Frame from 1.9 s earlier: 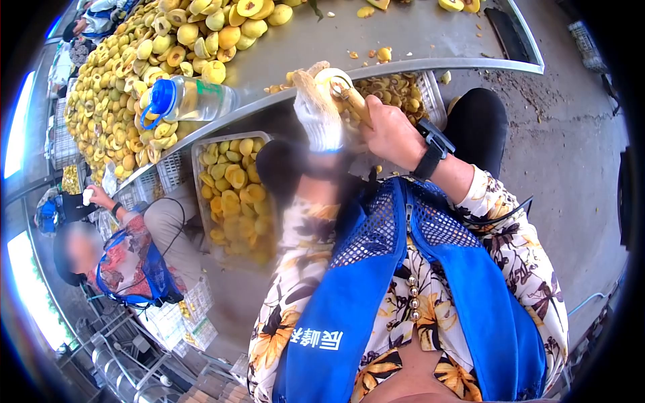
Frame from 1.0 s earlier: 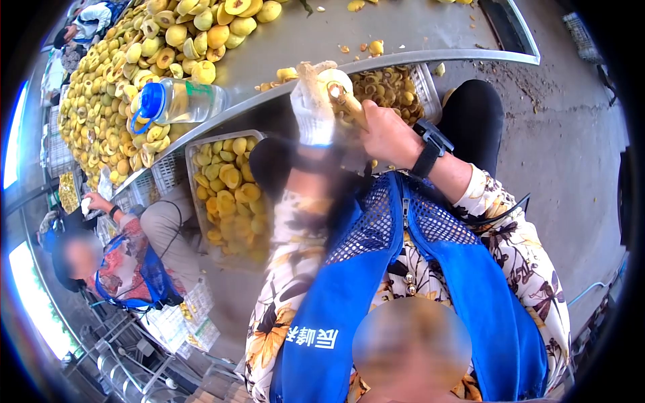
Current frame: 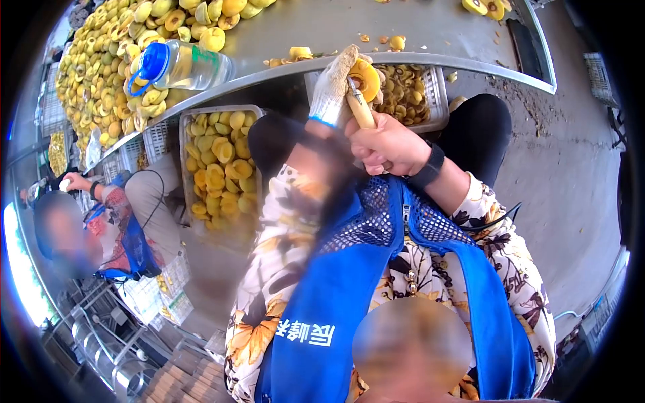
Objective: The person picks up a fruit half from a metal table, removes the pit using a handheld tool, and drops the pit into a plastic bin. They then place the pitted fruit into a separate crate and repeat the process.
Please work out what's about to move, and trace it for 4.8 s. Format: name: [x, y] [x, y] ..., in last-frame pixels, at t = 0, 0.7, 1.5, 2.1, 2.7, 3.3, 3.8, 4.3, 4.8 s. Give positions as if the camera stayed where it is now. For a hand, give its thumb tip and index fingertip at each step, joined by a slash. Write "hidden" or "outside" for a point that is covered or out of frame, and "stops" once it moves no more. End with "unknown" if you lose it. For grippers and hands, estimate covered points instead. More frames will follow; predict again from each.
wooden-handled pitting tool: [361, 109] [367, 123] [377, 32] [366, 98] [359, 119] [378, 94] [366, 104] [358, 120] [375, 124]
yellow peach half: hidden hidden [351, 43] [339, 80] [349, 91] [337, 80] [337, 88] [346, 93] [348, 82]
left hand: [351, 52]/[366, 63] [220, 111]/[206, 108] [346, 59]/[337, 19] [323, 66]/[332, 58] [327, 63]/[349, 73] [294, 70]/[326, 60] [306, 65]/[336, 64] [321, 63]/[347, 72] [315, 57]/[350, 63]
right hand: [355, 144]/[351, 133] [368, 141]/[370, 136] [362, 43]/[358, 41] [361, 120]/[382, 116] [354, 139]/[358, 134] [372, 118]/[373, 118] [360, 124]/[377, 117] [361, 136]/[363, 129] [382, 143]/[377, 138]

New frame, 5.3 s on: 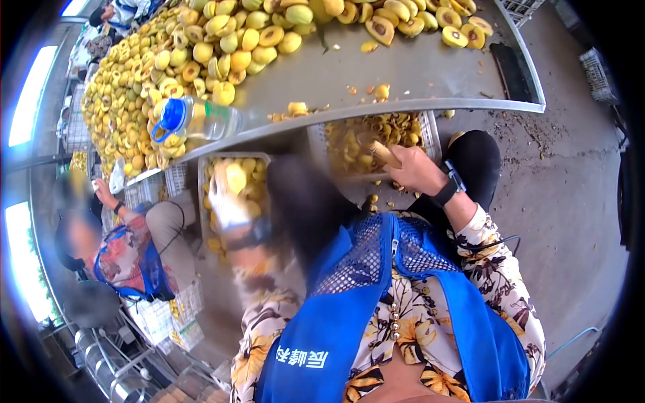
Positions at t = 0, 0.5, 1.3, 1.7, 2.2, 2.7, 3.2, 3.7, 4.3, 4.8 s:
wooden-handled pitting tool: [384, 154] [416, 137] [396, 112] [370, 136] [361, 162] [361, 150] [359, 160] [356, 167] [352, 171] [355, 173]
yellow peach half: [380, 29] [384, 24] [367, 129] [357, 153] [345, 150] [355, 158] [341, 146] [350, 146] [349, 146] [355, 147]
left hand: [242, 169]/[233, 164] [393, 33]/[372, 13] [344, 130]/[340, 114] [349, 154]/[357, 141] [324, 145]/[344, 141] [339, 151]/[348, 144] [322, 142]/[328, 130] [330, 138]/[340, 129] [329, 129]/[337, 130] [341, 130]/[344, 131]
right hand: [387, 166]/[396, 160] [409, 150]/[419, 147] [380, 131]/[371, 127] [365, 154]/[369, 140] [354, 172]/[360, 157] [356, 167]/[365, 159] [357, 176]/[371, 169] [360, 186]/[369, 177] [346, 190]/[350, 189] [350, 192]/[351, 191]

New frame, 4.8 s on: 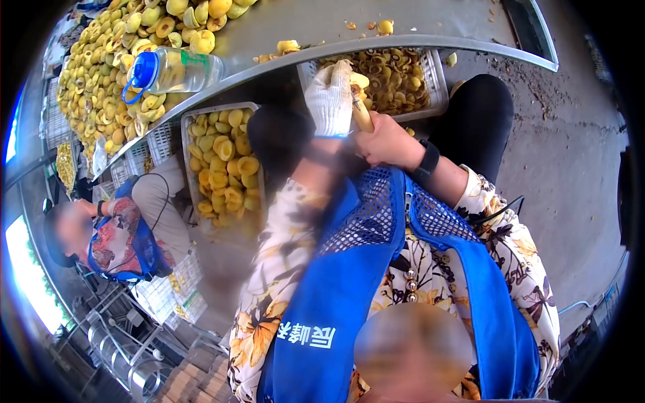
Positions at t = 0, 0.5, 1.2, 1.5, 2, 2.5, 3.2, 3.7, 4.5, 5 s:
wooden-handled pitting tool: [361, 113] [361, 116] [349, 113] [357, 106] [347, 104] [309, 123] [368, 113] [370, 110] [377, 106] [377, 111]
yellow peach half: [357, 86] [361, 93] [345, 87] [324, 90] [243, 132] [292, 93] [221, 154] hidden hidden hidden
left hand: [343, 64]/[347, 66] [348, 70]/[354, 74] [324, 68]/[334, 74] [302, 72]/[323, 73] [213, 124]/[235, 113] [262, 79]/[277, 71] [211, 143]/[213, 143] outside unknown
right hand: [355, 135]/[356, 134] [359, 144]/[354, 137] [349, 141]/[354, 140] [347, 128]/[347, 121] [342, 126]/[345, 122] [316, 144]/[320, 134] [379, 128]/[383, 118] [375, 125]/[378, 116] [384, 118]/[389, 111] [386, 126]/[391, 120]

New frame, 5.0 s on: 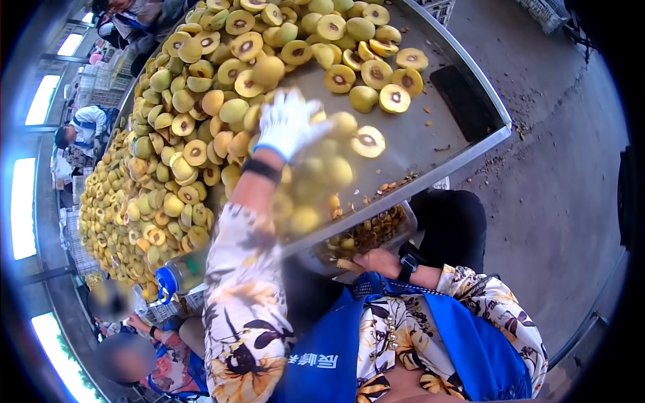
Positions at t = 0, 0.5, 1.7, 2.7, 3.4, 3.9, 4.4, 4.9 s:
wooden-handled pitting tool: [349, 265] hidden [330, 291] [333, 295] [338, 297] [346, 276] [333, 294] [337, 288]
yellow peach half: hidden hidden [312, 304] [315, 297] [324, 294] [329, 291] [317, 287] [323, 286]
left hand: [331, 123]/[316, 110] [434, 87]/[428, 70] [292, 315]/[309, 295] [307, 297]/[310, 284] [301, 289]/[320, 276] [301, 303]/[319, 284] [288, 285]/[308, 273] [310, 278]/[323, 273]
right hand: [357, 277]/[362, 266] [366, 273]/[366, 264] [326, 306]/[323, 290] [344, 306]/[345, 298] [350, 308]/[351, 300] [330, 292]/[335, 281] [337, 303]/[344, 296] [351, 298]/[353, 291]

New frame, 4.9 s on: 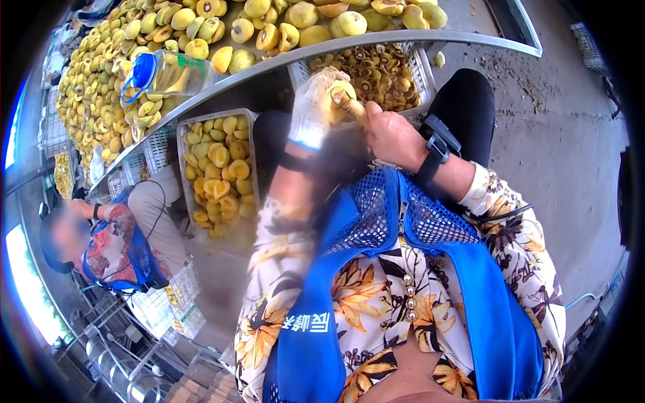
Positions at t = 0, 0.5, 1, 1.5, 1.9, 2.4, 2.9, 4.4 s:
wooden-handled pitting tool: [356, 109] [355, 113] [353, 123] [351, 120] [344, 122] [337, 122] [338, 126] [346, 106]
yellow peach half: [341, 96] [341, 91] [347, 98] [345, 96] [337, 100] [333, 99] [333, 103] [220, 168]
left hand: [329, 73]/[345, 79] [331, 76]/[343, 78] [341, 80]/[349, 82] [331, 81]/[338, 78] [319, 83]/[332, 82] [316, 84]/[326, 80] [316, 92]/[323, 82] [221, 162]/[213, 160]
right hand: [370, 130]/[375, 118] [362, 136]/[364, 124] [356, 141]/[356, 136] [350, 141]/[352, 139] [344, 146]/[340, 140] [337, 145]/[335, 140] [338, 146]/[340, 142] [344, 129]/[343, 124]

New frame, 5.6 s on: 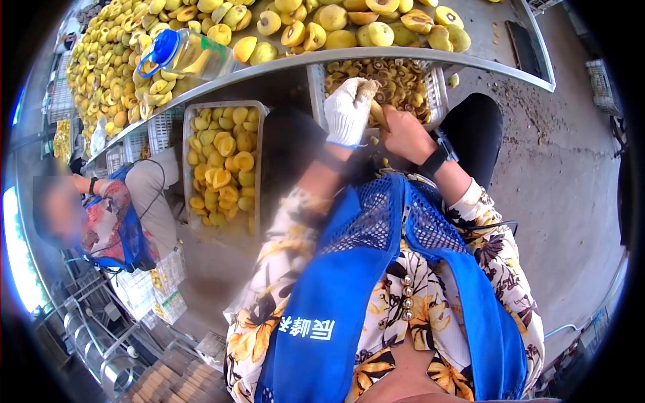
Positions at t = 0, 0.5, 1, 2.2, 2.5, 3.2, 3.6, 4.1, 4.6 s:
wooden-handled pitting tool: [377, 113] [409, 98] [430, 103] [378, 110] [374, 111] [358, 124] [390, 100] [376, 110] [378, 54]
yellow-green peach half: [376, 35] [376, 35] [378, 31] [355, 87] [359, 85] [354, 97] [222, 147] hidden hidden
yellow peach half: [293, 35] [293, 35] [293, 35] [293, 35] [293, 35] [293, 35] [293, 35] [292, 36] [350, 66]
left hand: [374, 87]/[367, 83] [355, 70]/[352, 69] [397, 33]/[388, 24] [328, 72]/[349, 68] [340, 72]/[353, 65] [334, 73]/[354, 77] [213, 141]/[214, 136] [299, 37]/[293, 25] [342, 87]/[342, 58]
right hand: [383, 130]/[386, 123] [403, 113]/[416, 106] [419, 115]/[430, 110] [371, 125]/[387, 120] [370, 128]/[385, 126] [360, 156]/[355, 152] [381, 118]/[384, 117] [369, 124]/[371, 113] [360, 64]/[353, 72]

